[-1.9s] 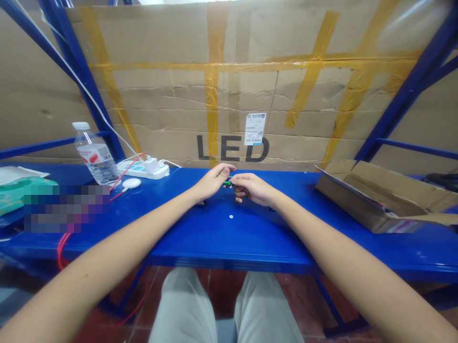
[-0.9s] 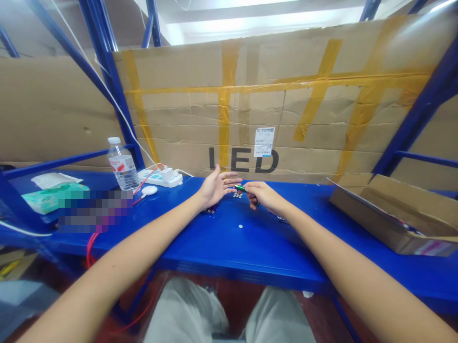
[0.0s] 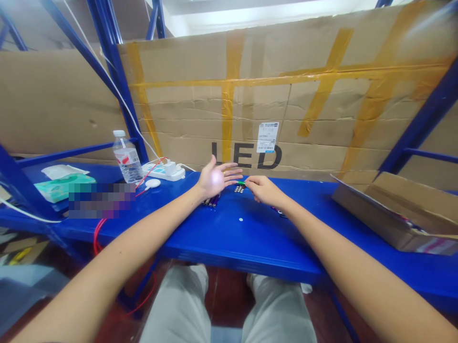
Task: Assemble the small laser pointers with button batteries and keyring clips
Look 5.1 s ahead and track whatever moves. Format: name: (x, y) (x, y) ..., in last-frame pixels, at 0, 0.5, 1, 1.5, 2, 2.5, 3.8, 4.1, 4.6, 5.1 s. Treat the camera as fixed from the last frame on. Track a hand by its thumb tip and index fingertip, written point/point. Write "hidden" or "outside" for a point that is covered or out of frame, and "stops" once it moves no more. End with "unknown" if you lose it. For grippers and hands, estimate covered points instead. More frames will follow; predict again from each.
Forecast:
green laser pointer: (243, 184) (242, 182) (243, 182) (243, 181) (245, 182) (246, 181) (248, 176) (248, 177) (248, 183) (247, 185)
left hand: (213, 154)/(239, 164) (215, 154)/(239, 165) (216, 156)/(240, 167) (217, 156)/(241, 168) (217, 156)/(241, 169) (219, 156)/(239, 169) (240, 176)/(244, 175) (239, 178)/(243, 177) (243, 185)/(250, 182) (242, 188)/(248, 184)
right hand: (245, 182)/(250, 190) (246, 181)/(252, 188) (246, 180)/(249, 189) (245, 182)/(247, 188) (249, 183)/(245, 187) (250, 182)/(247, 186) (259, 178)/(255, 178) (259, 178)/(255, 177) (261, 182)/(253, 183) (261, 185)/(251, 184)

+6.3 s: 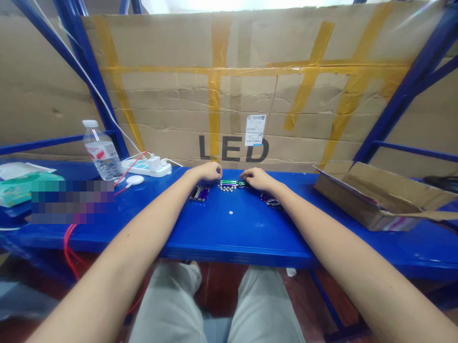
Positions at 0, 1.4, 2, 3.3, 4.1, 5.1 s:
purple laser pointer: (205, 193) (205, 193) hidden (242, 177) (239, 183) (239, 184)
left hand: (219, 179)/(222, 179) (205, 187)/(208, 187) (211, 188)/(212, 188) (215, 188)/(221, 190) (213, 187)/(215, 188) (214, 184)/(218, 185)
right hand: (248, 179)/(239, 178) (220, 191)/(208, 189) (216, 194)/(215, 198) (247, 183)/(245, 182) (244, 190)/(243, 187) (244, 192)/(237, 188)

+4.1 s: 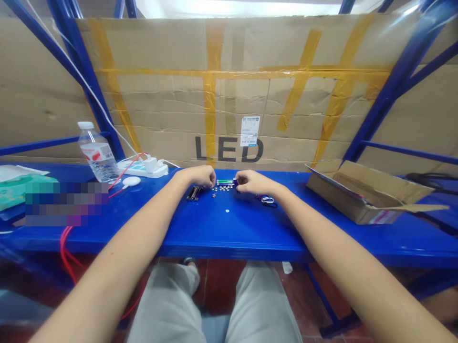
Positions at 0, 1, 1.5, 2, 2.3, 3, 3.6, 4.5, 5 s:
purple laser pointer: (235, 182) (235, 184) (242, 174) (242, 172) (243, 172) (238, 180) (236, 187) stops
silver button battery: hidden (217, 184) (240, 171) (241, 170) hidden hidden hidden hidden hidden
silver button battery: hidden hidden hidden hidden hidden (217, 185) (216, 186) (237, 180) hidden
left hand: (209, 187)/(212, 188) (211, 184)/(215, 185) (240, 176)/(241, 178) (239, 175)/(243, 175) (238, 177)/(243, 178) (211, 184)/(217, 185) (209, 187)/(214, 188) (233, 182)/(238, 182) (229, 177)/(236, 179)
right hand: (240, 189)/(239, 186) (240, 191)/(233, 187) (243, 181)/(238, 177) (242, 178)/(240, 174) (243, 178)/(240, 174) (238, 186)/(238, 180) (237, 197)/(233, 192) (238, 191)/(235, 186) (240, 192)/(238, 186)

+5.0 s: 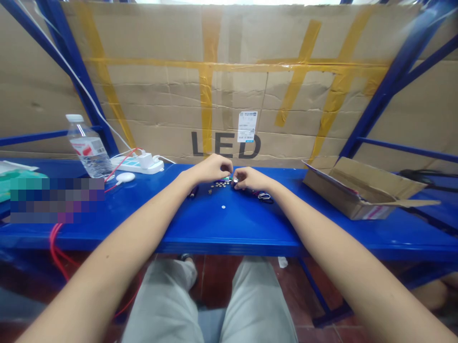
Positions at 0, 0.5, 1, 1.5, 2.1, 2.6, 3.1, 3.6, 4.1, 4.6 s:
purple laser pointer: (235, 181) (235, 182) (235, 180) (234, 178) (216, 159) (221, 163) (232, 168) (233, 169) (235, 170) (236, 171)
silver button battery: hidden (214, 184) (232, 174) (234, 175) hidden hidden hidden hidden hidden hidden
left hand: (225, 173)/(232, 175) (210, 186)/(212, 187) (230, 174)/(232, 174) (233, 177)/(235, 175) (218, 154)/(219, 152) (226, 165)/(226, 163) (232, 171)/(233, 170) (232, 165)/(231, 172) (233, 170)/(234, 173) (237, 172)/(236, 175)
right hand: (236, 188)/(234, 182) (236, 189)/(235, 183) (235, 188)/(234, 181) (234, 187)/(232, 182) (216, 190)/(210, 186) (231, 168)/(231, 169) (234, 169)/(237, 168) (237, 170)/(240, 177) (237, 172)/(243, 179) (236, 176)/(244, 181)

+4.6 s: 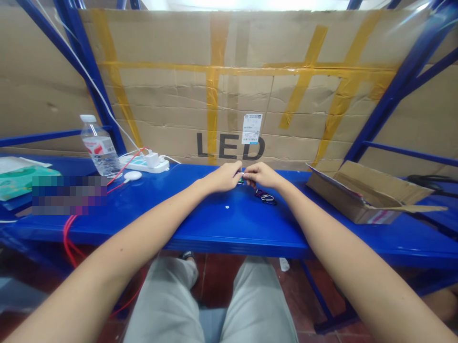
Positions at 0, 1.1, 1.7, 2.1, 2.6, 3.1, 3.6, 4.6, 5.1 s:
end cap with keyring clip: hidden (258, 193) (258, 193) (253, 191) (245, 185) (244, 179) stops
right hand: (240, 177)/(248, 182) (244, 176)/(247, 180) (246, 175)/(257, 181) (252, 194)/(255, 192) (245, 185)/(243, 185) (245, 179)/(244, 179) stops

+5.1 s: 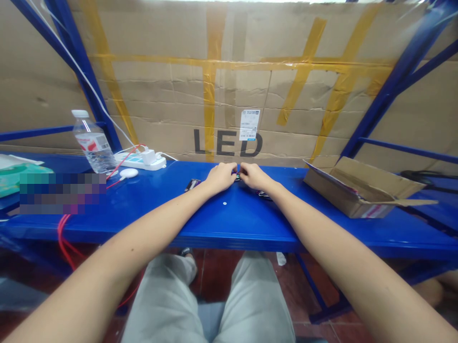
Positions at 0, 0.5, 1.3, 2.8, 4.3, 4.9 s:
left hand: (234, 175)/(237, 173) (232, 172)/(234, 171) (238, 156)/(237, 162) (210, 140)/(233, 150) (213, 141)/(235, 150) (214, 141)/(235, 152)
right hand: (242, 174)/(240, 176) (242, 172)/(241, 174) (233, 171)/(236, 176) (233, 175)/(231, 175) (235, 173)/(233, 172) (236, 170)/(232, 168)

